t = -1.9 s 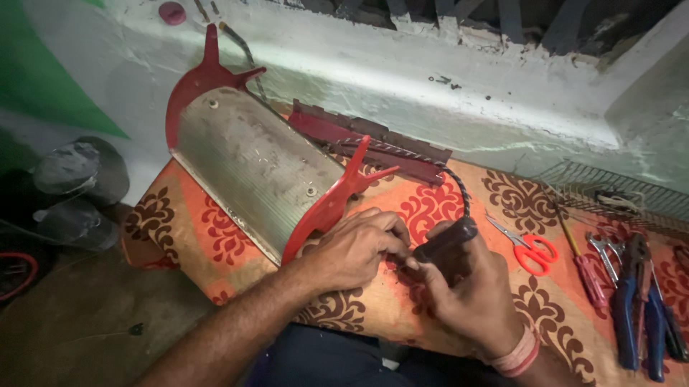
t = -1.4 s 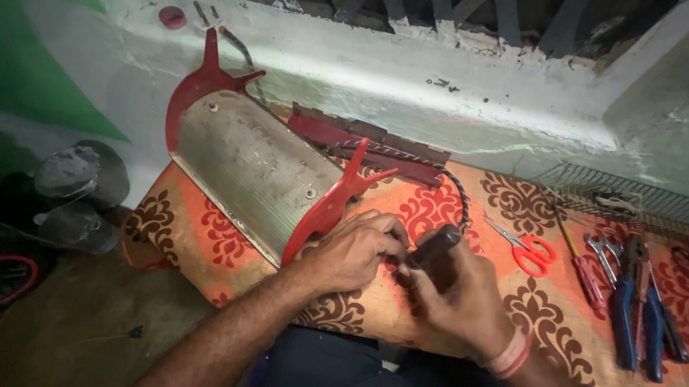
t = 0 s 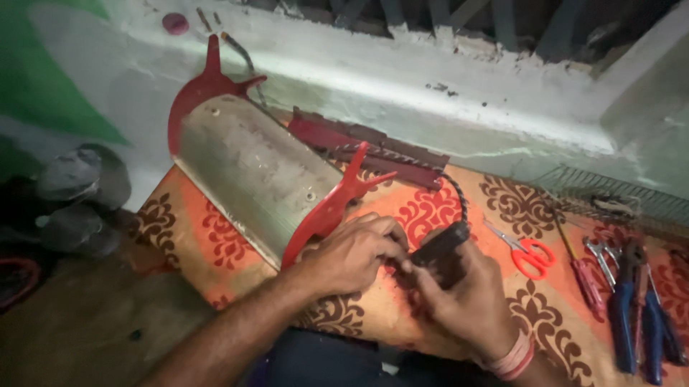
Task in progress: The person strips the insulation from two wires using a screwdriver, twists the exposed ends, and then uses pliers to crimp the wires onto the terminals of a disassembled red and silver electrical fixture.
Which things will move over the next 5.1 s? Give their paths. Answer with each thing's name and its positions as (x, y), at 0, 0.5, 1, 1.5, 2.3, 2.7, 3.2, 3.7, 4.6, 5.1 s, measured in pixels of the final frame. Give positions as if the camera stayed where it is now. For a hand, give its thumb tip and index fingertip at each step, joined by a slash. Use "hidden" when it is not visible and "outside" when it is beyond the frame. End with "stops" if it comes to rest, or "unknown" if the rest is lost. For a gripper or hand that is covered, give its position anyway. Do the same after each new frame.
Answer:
black-handled screwdriver: (434, 248) (439, 246) (439, 246) (431, 252) (559, 254) (609, 267) (631, 268) stops
braided power cord with two wire ends: (463, 201) (459, 203) (461, 203) (459, 203) (474, 216) (474, 216) (478, 215) (469, 209) stops
left hand: (378, 256)/(399, 270) (377, 255)/(403, 264) (374, 256)/(401, 264) (380, 259)/(400, 270) (387, 278)/(393, 271) (383, 280)/(396, 273) (402, 303)/(404, 293) (383, 282)/(385, 271) (391, 284)/(387, 272) (391, 278)/(388, 273)
right hand: (414, 271)/(423, 254) (416, 266)/(428, 248) (416, 267)/(427, 250) (412, 271)/(421, 256) (525, 278)/(538, 249) (590, 297)/(621, 287) (522, 278)/(520, 260) (419, 278)/(417, 268) (408, 281)/(409, 269) (412, 281)/(414, 267)

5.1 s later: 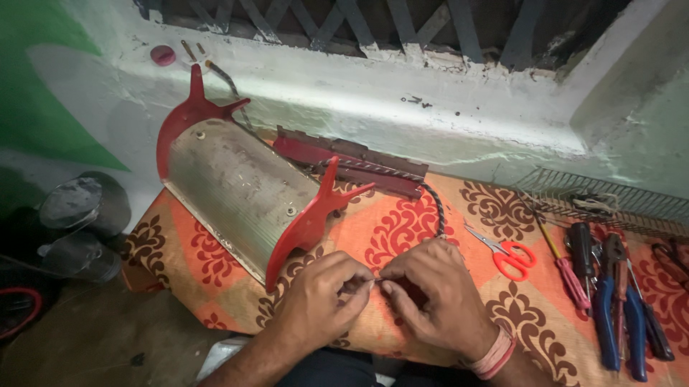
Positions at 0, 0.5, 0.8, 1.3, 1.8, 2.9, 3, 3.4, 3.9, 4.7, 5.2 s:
black-handled screwdriver: (582, 260) (582, 260) (582, 260) (582, 260) (582, 260) (582, 260) (582, 260) (582, 260) (582, 260) (586, 243) (478, 242)
left hand: (368, 285)/(366, 280) (370, 285)/(368, 280) (369, 282)/(369, 277) (370, 287)/(369, 281) (378, 280)/(374, 271) (370, 282)/(369, 274) (374, 281)/(371, 272) (377, 280)/(372, 270) (371, 289)/(367, 280) (362, 289)/(359, 281) (383, 298)/(389, 287)
right hand: (388, 287)/(389, 274) (389, 285)/(390, 278) (389, 287)/(388, 276) (392, 281)/(393, 275) (396, 283)/(392, 275) (390, 282)/(391, 275) (388, 283)/(392, 275) (389, 283)/(391, 273) (395, 280)/(399, 270) (572, 250)/(597, 283) (484, 254)/(483, 225)

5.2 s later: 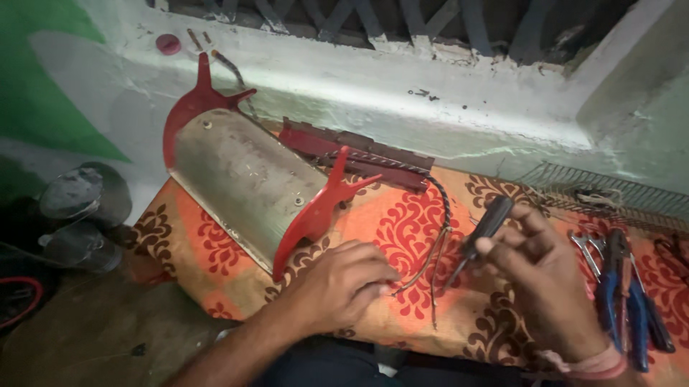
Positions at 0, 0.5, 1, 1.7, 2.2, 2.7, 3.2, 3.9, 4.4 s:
black-handled screwdriver: (481, 233) (448, 254) (422, 254) (405, 252) (412, 243) (406, 250) (412, 247) (413, 249) (410, 253)
braided power cord with two wire ends: (447, 212) (444, 207) (443, 205) (442, 202) (439, 197) (442, 202) stops
left hand: (385, 290)/(391, 279) (369, 278)/(390, 279) (367, 272)/(388, 273) (356, 266)/(378, 268) (355, 265)/(377, 267) (357, 267)/(376, 269) (355, 266)/(379, 266) (359, 269)/(379, 270) (358, 269)/(378, 272)
right hand: (487, 247)/(486, 218) (442, 273)/(443, 231) (424, 273)/(429, 230) (407, 267)/(425, 214) (414, 261)/(432, 207) (401, 267)/(416, 217) (410, 265)/(429, 214) (411, 266)/(428, 213) (404, 275)/(419, 223)

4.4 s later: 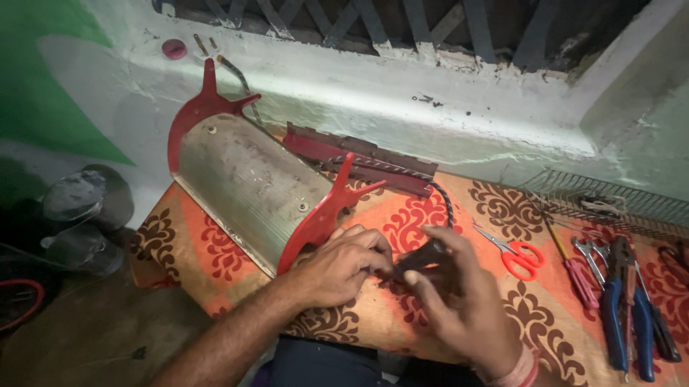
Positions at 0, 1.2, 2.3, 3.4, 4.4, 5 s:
black-handled screwdriver: (418, 259) hidden (565, 269) stops
left hand: (364, 274)/(384, 277) (388, 300)/(387, 295) (381, 279)/(377, 275) (378, 276)/(374, 264) (375, 281)/(377, 269) (375, 274)/(375, 285)
right hand: (411, 280)/(426, 229) (504, 256)/(515, 233) (399, 281)/(398, 269) (400, 280)/(398, 271) (400, 282)/(401, 272) (395, 284)/(393, 273)

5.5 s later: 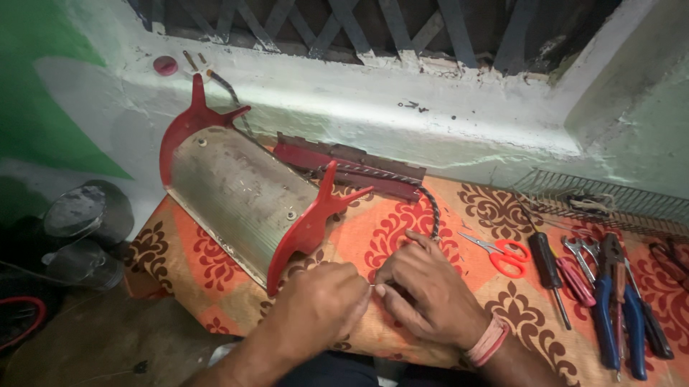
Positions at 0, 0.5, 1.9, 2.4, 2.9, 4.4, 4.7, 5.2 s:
left hand: (367, 298)/(358, 296) (364, 297)/(361, 287) (367, 285)/(369, 293) (370, 288)/(368, 287) (366, 291)/(362, 283) (367, 279)/(365, 288) (369, 284)/(370, 282) (365, 293)/(359, 290)

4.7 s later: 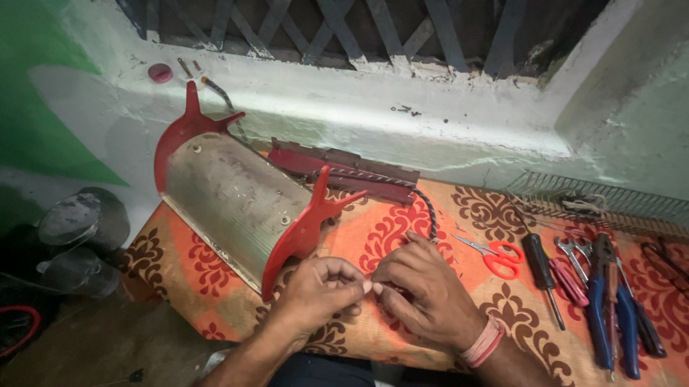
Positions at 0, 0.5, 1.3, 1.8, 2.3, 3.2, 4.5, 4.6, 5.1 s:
left hand: (365, 285)/(366, 284) (361, 294)/(354, 292) (362, 282)/(363, 292) (362, 284)/(363, 287) (365, 287)/(363, 287) (361, 280)/(363, 287) (362, 290)/(355, 285) (362, 292)/(355, 287) (356, 289)/(353, 280)
right hand: (380, 291)/(380, 283) (381, 290)/(379, 282) (380, 292)/(377, 283) (380, 292)/(377, 282) (382, 288)/(381, 281) (382, 287)/(379, 278) (423, 261)/(417, 253) (440, 270)/(435, 263) (424, 320)/(420, 310)

